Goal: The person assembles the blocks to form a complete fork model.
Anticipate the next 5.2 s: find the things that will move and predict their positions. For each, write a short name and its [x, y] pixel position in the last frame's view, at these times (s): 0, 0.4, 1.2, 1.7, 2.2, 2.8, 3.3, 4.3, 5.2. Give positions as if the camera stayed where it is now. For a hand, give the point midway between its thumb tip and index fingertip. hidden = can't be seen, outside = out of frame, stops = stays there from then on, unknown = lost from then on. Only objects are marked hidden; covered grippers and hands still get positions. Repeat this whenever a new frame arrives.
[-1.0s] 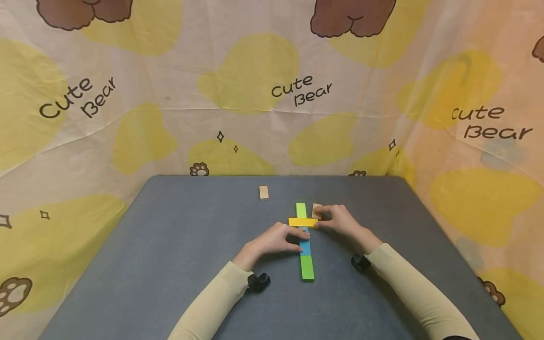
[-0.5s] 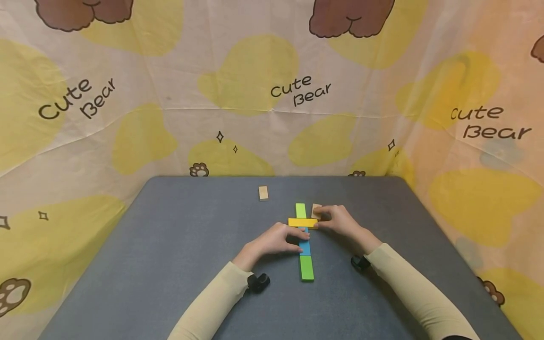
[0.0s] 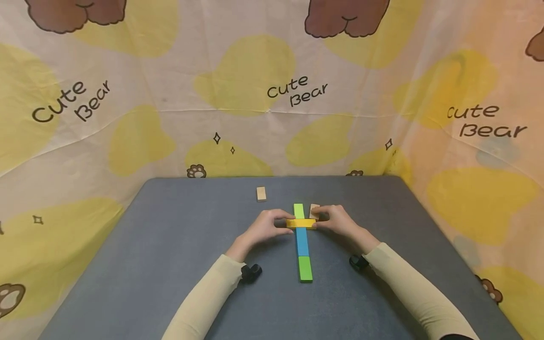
small plain wooden block: [261, 194] [261, 194] [261, 193] [261, 193] [262, 192] [267, 193] [271, 195] [281, 205] [286, 210]
left hand: [290, 227] [274, 208] [257, 191] [257, 194] [257, 193] [263, 193] [267, 196] [277, 205] [282, 210]

